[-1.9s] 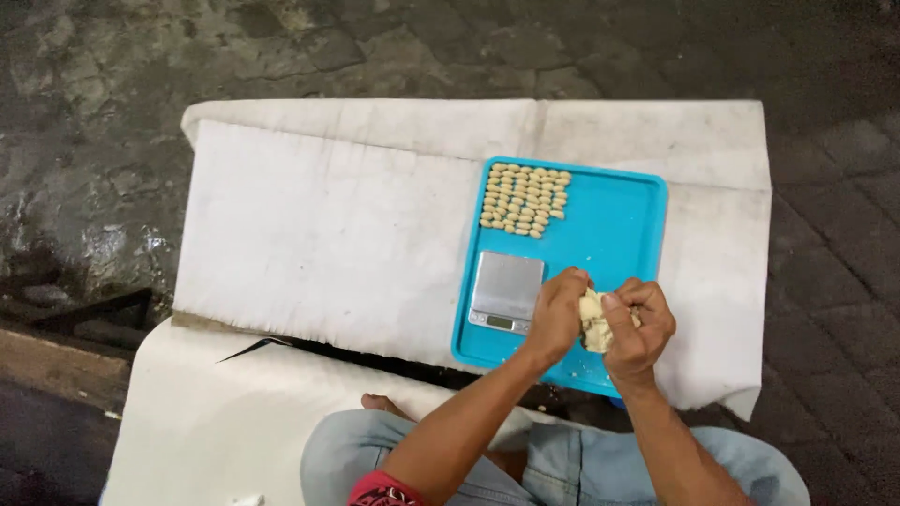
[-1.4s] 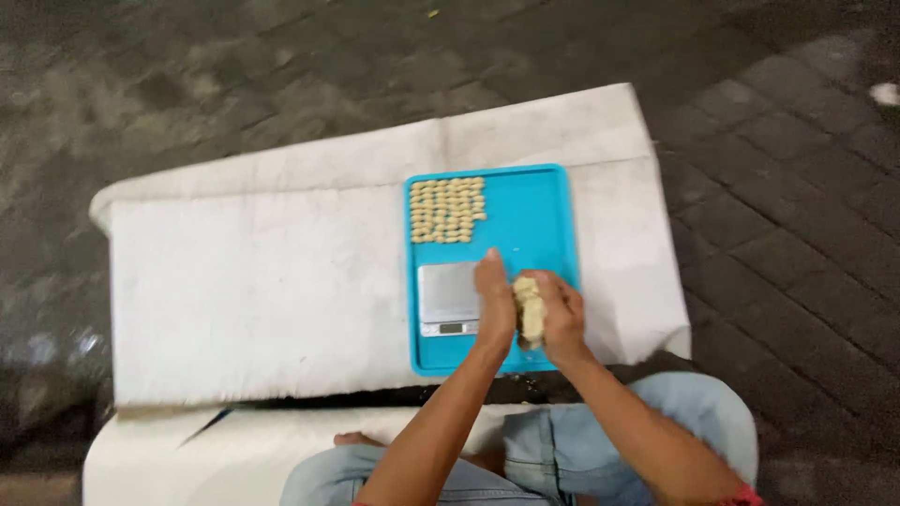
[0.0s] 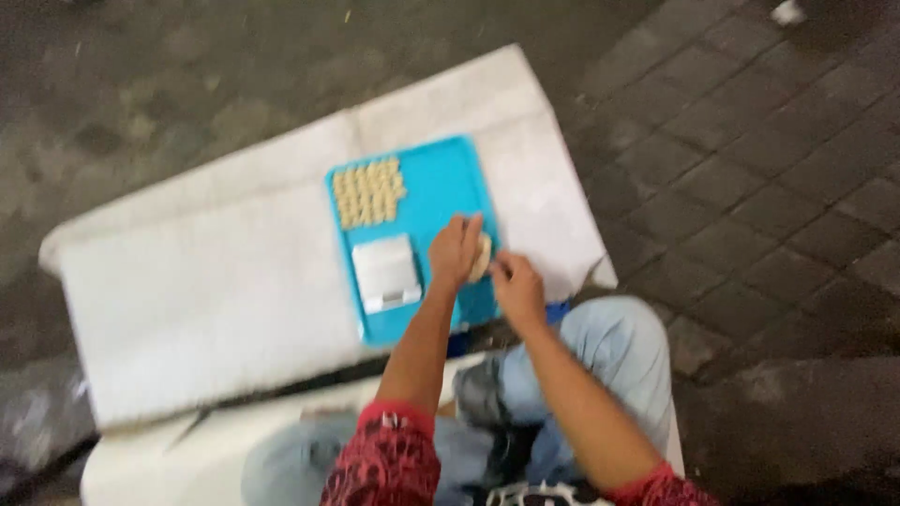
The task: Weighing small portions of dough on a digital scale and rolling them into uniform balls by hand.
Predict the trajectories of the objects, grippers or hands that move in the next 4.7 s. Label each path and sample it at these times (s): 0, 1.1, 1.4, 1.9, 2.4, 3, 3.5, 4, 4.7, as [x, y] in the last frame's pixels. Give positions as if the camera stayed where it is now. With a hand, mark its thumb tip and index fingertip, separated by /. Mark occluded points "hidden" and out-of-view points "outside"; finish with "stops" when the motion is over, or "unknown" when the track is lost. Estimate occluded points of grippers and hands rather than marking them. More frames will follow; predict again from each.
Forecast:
large lump of pale dough: [480, 257] hidden hidden [447, 272] [453, 291] [440, 282] [432, 281] [412, 281] [411, 291]
left hand: [477, 219]/[470, 234] [481, 260]/[459, 237] [470, 247]/[455, 239] [477, 270]/[457, 254] [464, 289]/[444, 257] [469, 284]/[468, 255] [466, 278]/[466, 251] [489, 281]/[485, 272] [485, 283]/[483, 276]
right hand: [491, 270]/[499, 260] [500, 280]/[503, 263] [496, 279]/[496, 266] [493, 281]/[497, 269] [493, 293]/[510, 272] [492, 283]/[499, 274] [497, 283]/[503, 274] [495, 278]/[500, 269] [495, 272]/[500, 269]

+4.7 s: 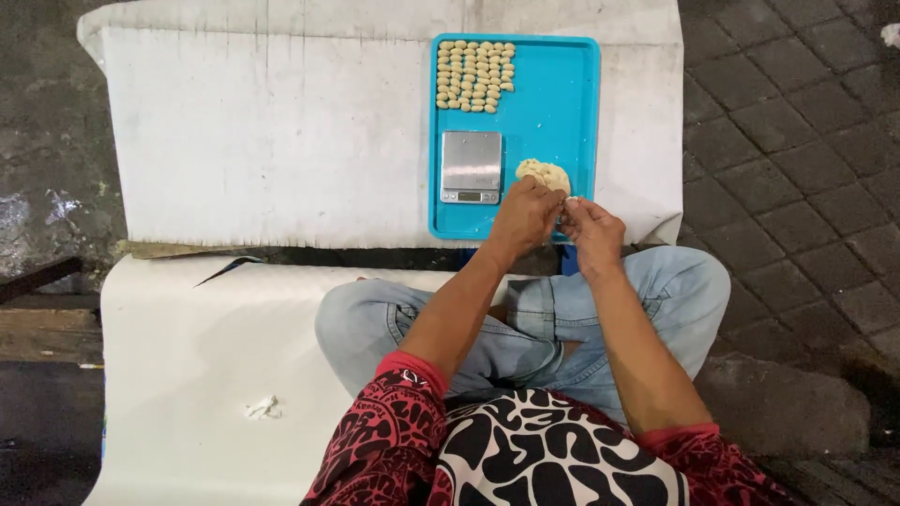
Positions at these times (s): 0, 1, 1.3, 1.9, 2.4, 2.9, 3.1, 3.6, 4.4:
small oval dough piece: [567, 201] [500, 163] [502, 161] [504, 157] [506, 153] [535, 184] [558, 185] hidden hidden
left hand: [563, 208]/[563, 201] [505, 167]/[497, 162] [470, 169]/[468, 156] [483, 172]/[481, 160] [502, 160]/[502, 158] [534, 184]/[537, 178] [548, 189]/[551, 181] [576, 187]/[583, 162] [543, 170]/[568, 183]
right hand: [570, 201]/[571, 200] [580, 202]/[583, 190] [582, 202]/[582, 193] [571, 209]/[578, 196] [562, 191]/[572, 177] [564, 178]/[561, 182] [565, 179]/[556, 191] [580, 183]/[574, 185] [566, 153]/[587, 93]

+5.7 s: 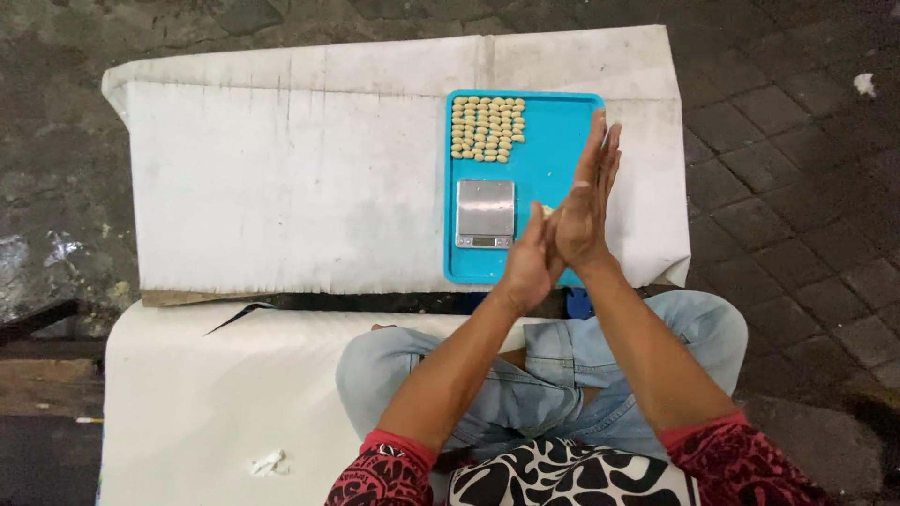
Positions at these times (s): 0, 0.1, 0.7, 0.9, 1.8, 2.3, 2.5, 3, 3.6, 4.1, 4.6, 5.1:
large lump of pale dough: [548, 215] [548, 215] [548, 215] [548, 215] [548, 215] [548, 215] [548, 215] [544, 225] [555, 232] stops
small oval dough piece: hidden hidden [534, 226] [520, 217] [509, 136] stops
left hand: [524, 203]/[568, 200] [513, 184]/[559, 176] [500, 185]/[556, 177] [484, 179]/[538, 166] [455, 162]/[489, 153] [465, 163]/[491, 156] [468, 165]/[484, 157] [520, 193]/[524, 191] [555, 217]/[556, 215] [565, 218]/[569, 211] [569, 215]/[574, 211] [574, 225]/[591, 225]
right hand: [568, 197]/[584, 129] [543, 220]/[561, 146] [586, 169]/[597, 122] [531, 214]/[537, 186] [508, 142]/[510, 132] [515, 138]/[516, 136] [542, 158]/[546, 153] [556, 228]/[560, 213] [566, 223]/[568, 211] [582, 219]/[579, 212] [578, 226]/[580, 216] [608, 191]/[598, 161]

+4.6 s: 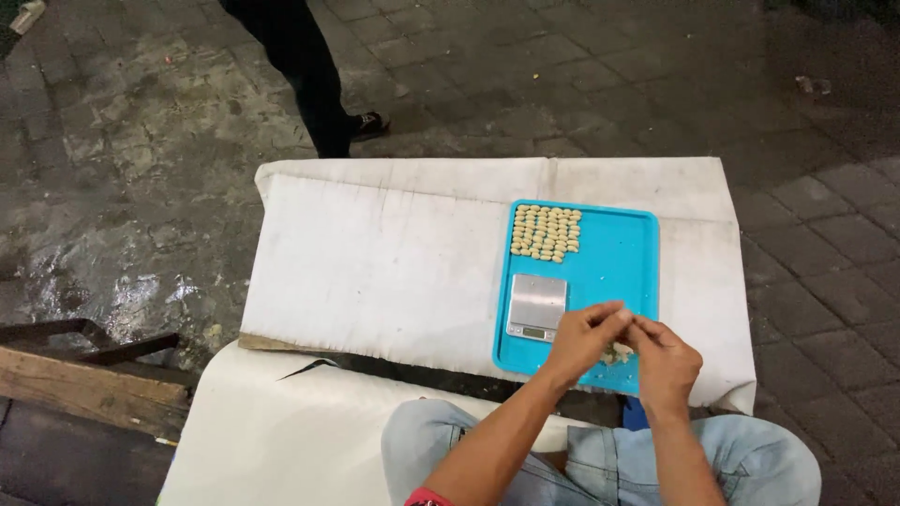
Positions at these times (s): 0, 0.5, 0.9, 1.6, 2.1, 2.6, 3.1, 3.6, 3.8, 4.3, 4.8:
large lump of pale dough: [616, 350] [616, 350] [616, 350] [616, 350] [616, 350] [616, 350] [616, 350] [616, 350] [616, 350] [618, 330] [602, 330]
small oval dough piece: hidden hidden hidden [559, 305] [578, 269] [563, 249] [566, 249] stops
left hand: [621, 317]/[627, 314] [626, 328]/[644, 330] [582, 281]/[607, 286] [528, 275]/[574, 267] [506, 269]/[532, 265] [517, 269]/[542, 267] [542, 258]/[565, 234] [586, 305]/[597, 304] [572, 300]/[565, 283] [602, 352]/[627, 332] [600, 355]/[624, 338]
right hand: [632, 329]/[635, 319] [658, 300]/[649, 272] [627, 298]/[630, 256] [599, 270]/[606, 239] [572, 275]/[579, 266] [560, 251]/[565, 252] [575, 285]/[572, 278] [583, 312]/[595, 285] [627, 326]/[641, 309] [621, 352]/[633, 338] [625, 354]/[628, 346]

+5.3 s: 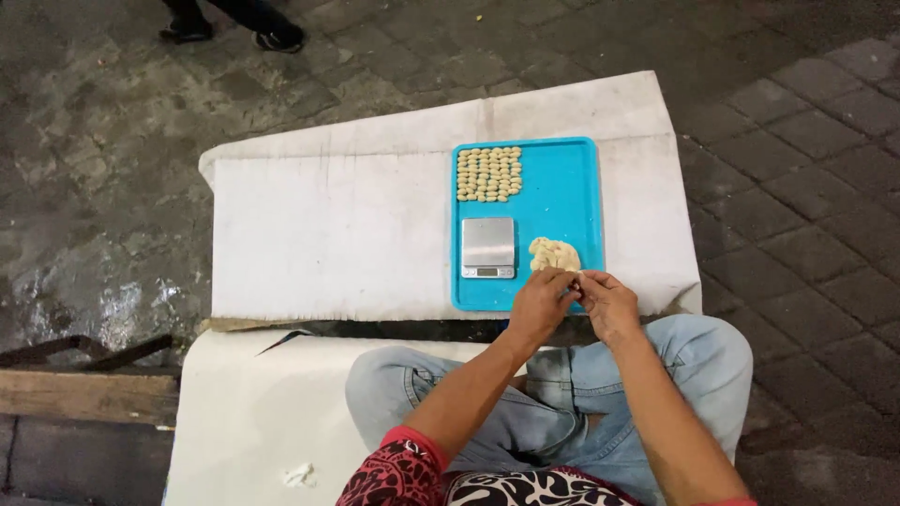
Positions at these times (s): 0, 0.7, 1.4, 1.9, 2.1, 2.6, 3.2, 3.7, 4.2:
small oval dough piece: [575, 282] [571, 271] [570, 269] [561, 271] [558, 272] [556, 273] [552, 280] [503, 214] [500, 235]
left hand: [579, 295]/[576, 278] [570, 275]/[568, 268] [563, 271]/[562, 271] [562, 269]/[560, 274] [559, 272]/[558, 273] [557, 275]/[558, 281] [551, 280]/[548, 286] [505, 226]/[507, 218] [499, 238]/[492, 222]
right hand: [578, 275]/[583, 269] [579, 274]/[580, 269] [569, 277]/[576, 268] [559, 279]/[563, 274] [557, 280]/[562, 270] [552, 283]/[561, 268] [550, 288]/[555, 277] [570, 271]/[574, 266] [568, 270]/[572, 266]

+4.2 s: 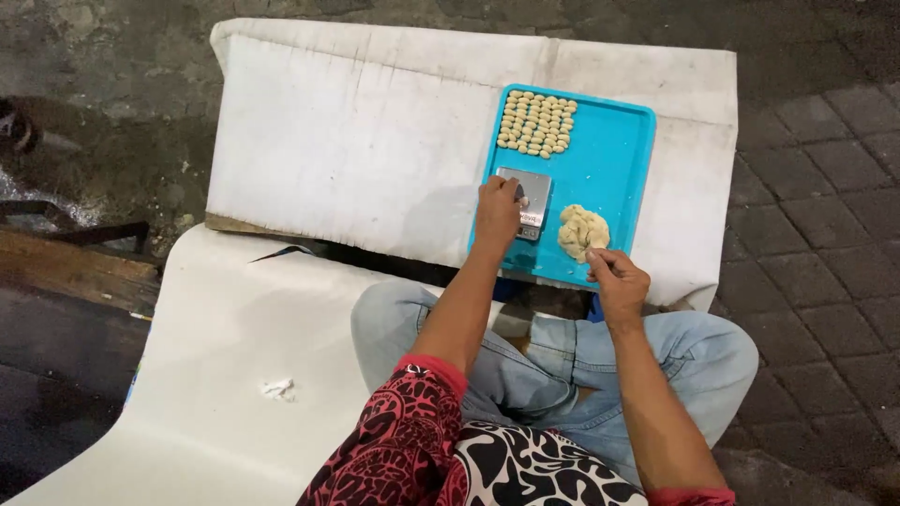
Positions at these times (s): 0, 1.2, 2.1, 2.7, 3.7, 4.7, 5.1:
small oval dough piece: [522, 201] hidden hidden hidden [582, 170] [550, 150] [550, 150]
left hand: [520, 205]/[517, 185] [594, 252]/[590, 256] [595, 211]/[623, 229] [585, 208]/[627, 240] [468, 127]/[500, 126] [527, 146]/[533, 143] [575, 233]/[591, 205]
right hand: [589, 254]/[593, 250] [588, 263]/[593, 254] [621, 236]/[660, 196] [618, 212]/[670, 172] [582, 174]/[590, 168] [562, 220]/[592, 188] [590, 242]/[599, 218]

